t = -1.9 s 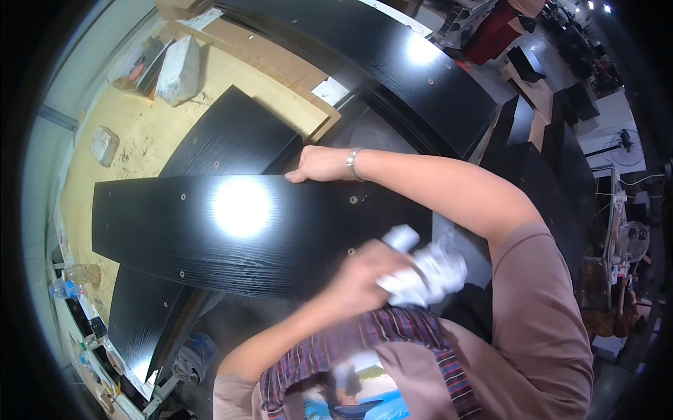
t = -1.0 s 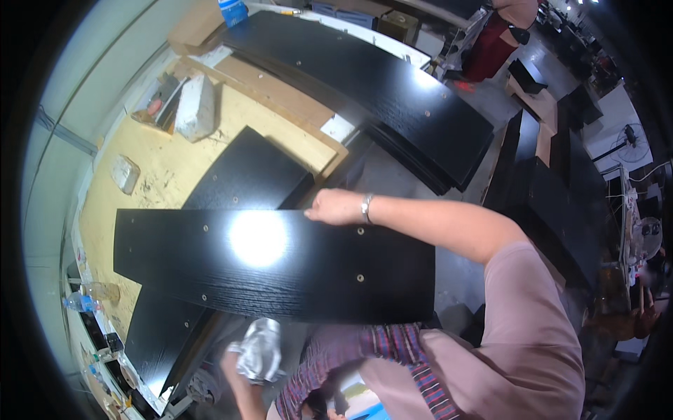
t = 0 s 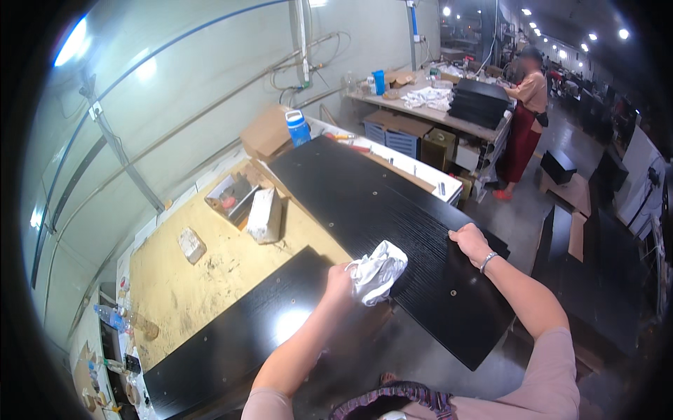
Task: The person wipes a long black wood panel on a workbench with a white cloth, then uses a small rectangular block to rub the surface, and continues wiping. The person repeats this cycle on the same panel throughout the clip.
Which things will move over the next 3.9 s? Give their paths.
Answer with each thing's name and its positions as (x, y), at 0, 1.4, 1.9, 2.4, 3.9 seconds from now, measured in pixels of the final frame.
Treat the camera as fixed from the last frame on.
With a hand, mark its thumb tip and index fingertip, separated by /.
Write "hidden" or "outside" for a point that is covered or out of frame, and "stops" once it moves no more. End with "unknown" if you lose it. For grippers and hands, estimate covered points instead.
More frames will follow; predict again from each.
long black wood panel: (389, 231) (403, 214) (387, 194) stops
white cloth: (376, 273) (309, 362) (304, 313) (234, 310) (313, 271)
left hand: (361, 264)/(368, 266) (287, 357)/(289, 349) (312, 335)/(305, 326) (247, 313)/(226, 306) (318, 291)/(316, 273)
right hand: (448, 234)/(457, 244) (460, 209)/(466, 210) (455, 230)/(452, 232) (346, 279)/(349, 275) (340, 278)/(341, 274)

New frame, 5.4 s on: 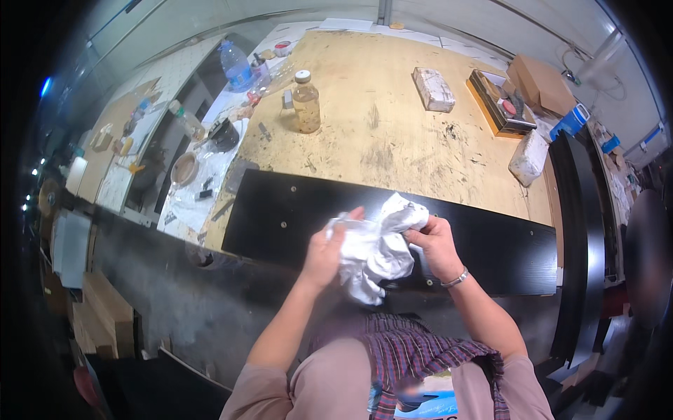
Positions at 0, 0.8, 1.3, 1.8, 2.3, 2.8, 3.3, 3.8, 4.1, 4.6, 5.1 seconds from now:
white cloth: (373, 247) (253, 204) (203, 272) (217, 311) (360, 234) (305, 203) (304, 210) (271, 186) (296, 194) (285, 241) (290, 229)
left hand: (341, 221)/(356, 215) (264, 196)/(261, 176) (318, 281)/(326, 259) (387, 335)/(392, 322) (359, 228)/(347, 193) (256, 228)/(244, 208) (272, 205)/(270, 199) (182, 201)/(188, 197) (257, 214)/(230, 169) (250, 228)/(259, 212) (268, 234)/(272, 218)
right hand: (406, 234)/(400, 221) (407, 236)/(409, 213) (413, 235)/(414, 212) (413, 233)/(412, 210) (367, 240)/(357, 227) (355, 175)/(346, 175) (318, 163)/(316, 166) (363, 169)/(364, 175) (316, 174)/(314, 176) (331, 145)/(332, 151) (291, 102)/(301, 93)

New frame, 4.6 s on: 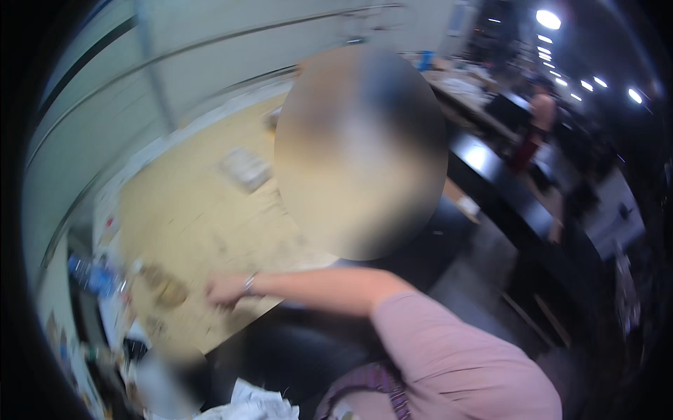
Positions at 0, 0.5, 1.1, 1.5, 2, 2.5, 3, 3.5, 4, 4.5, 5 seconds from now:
white cloth: (258, 404) (251, 393) (245, 374) (246, 376) outside (226, 404) (247, 372) (257, 395) outside (222, 404) outside
white-capped bottle of yellowish liquid: (162, 285) (162, 282) (187, 283) (189, 277) (201, 283) stops
left hand: outside/(220, 398) (243, 411)/(231, 394) (218, 363)/(210, 349) (221, 363)/(213, 348) outside (238, 355)/(217, 352) (261, 344)/(237, 335) (269, 375)/(253, 366) (249, 393)/(225, 388) (236, 358)/(205, 359) outside
right hand: (212, 302)/(218, 304) (154, 284)/(155, 266) (202, 326)/(200, 322) (202, 325)/(203, 319) (183, 274)/(188, 266) (308, 291)/(311, 279) (316, 289)/(328, 281) (316, 285)/(330, 279) stops

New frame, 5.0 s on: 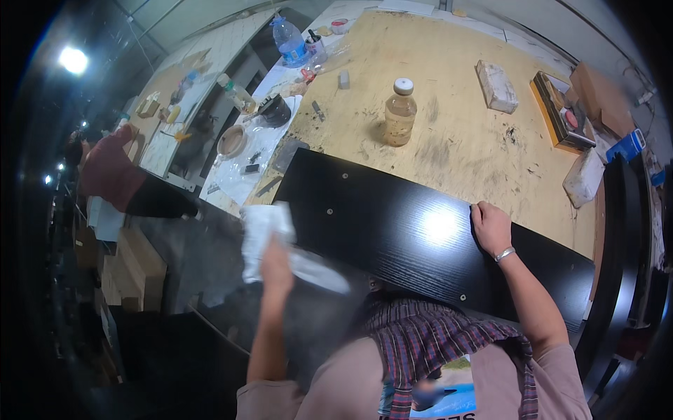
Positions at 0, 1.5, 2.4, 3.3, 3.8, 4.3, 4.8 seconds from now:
white cloth: (271, 241) (548, 254) (470, 223) (469, 230) (469, 233) (534, 239) (546, 229)
left hand: (290, 249)/(288, 239) (559, 289)/(573, 268) (488, 234)/(497, 210) (497, 241)/(501, 223) (498, 241)/(501, 224) (565, 267)/(569, 259) (564, 252)/(567, 253)
right hand: (473, 206)/(479, 215) (575, 303)/(572, 300) (582, 298)/(586, 295) (575, 253)/(574, 250) (575, 252)/(573, 251) (585, 265)/(581, 272) (585, 265)/(580, 272)

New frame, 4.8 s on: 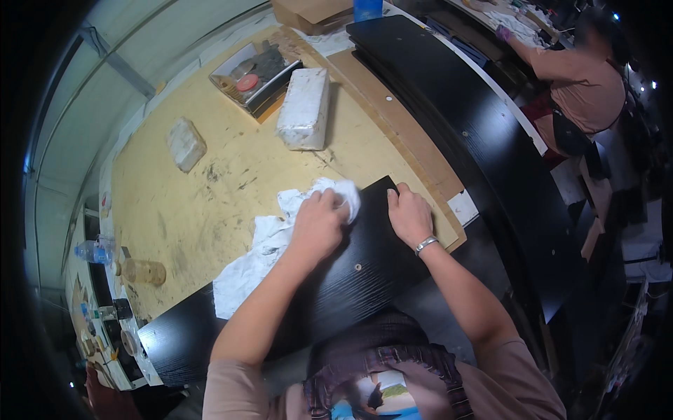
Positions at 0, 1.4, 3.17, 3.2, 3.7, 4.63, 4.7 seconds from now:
long black wood panel: (289, 292) (294, 287) (286, 289) (285, 291) (270, 300) stops
white cloth: (276, 236) (367, 268) (300, 320) (283, 332) (240, 333) (198, 337) (208, 329)
left hand: (332, 221)/(341, 214) (418, 325)/(429, 315) (306, 343)/(309, 321) (284, 353)/(287, 331) (258, 335)/(245, 321) (205, 305)/(196, 302) (235, 295)/(224, 291)
right hand: (391, 189)/(399, 197) (387, 186)/(393, 190) (394, 181)/(401, 185) (392, 181)/(399, 185) (408, 177)/(414, 182) stops

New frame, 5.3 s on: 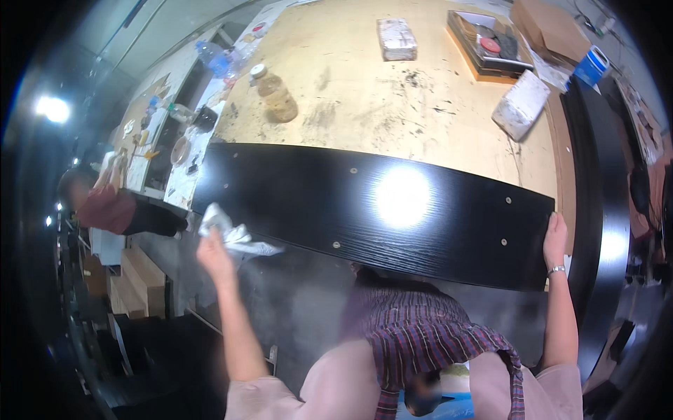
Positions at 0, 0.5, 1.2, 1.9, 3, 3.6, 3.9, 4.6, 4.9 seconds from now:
long black wood panel: (379, 212) (380, 209) (280, 188) stops
white cloth: (229, 233) (265, 199) (199, 216) (233, 227) (235, 217) (229, 215) (231, 212) (206, 188) (207, 180)
small dark rectangular block: hidden (194, 166) (194, 166) hidden (199, 175) (208, 147) (230, 121) (251, 125) (245, 128)
left hand: (224, 227)/(230, 225) (296, 197)/(286, 173) (214, 215)/(208, 200) (250, 220)/(248, 216) (247, 215)/(245, 199) (242, 212)/(235, 194) (244, 213)/(237, 195) (208, 174)/(206, 161) (205, 157)/(204, 150)
right hand: (554, 212)/(551, 220) (562, 219)/(561, 225) (328, 123)/(321, 119) (201, 172)/(201, 171) (213, 176)/(209, 172) (220, 151)/(218, 145) (238, 122)/(243, 118) (259, 132)/(265, 125) (255, 132)/(256, 125)

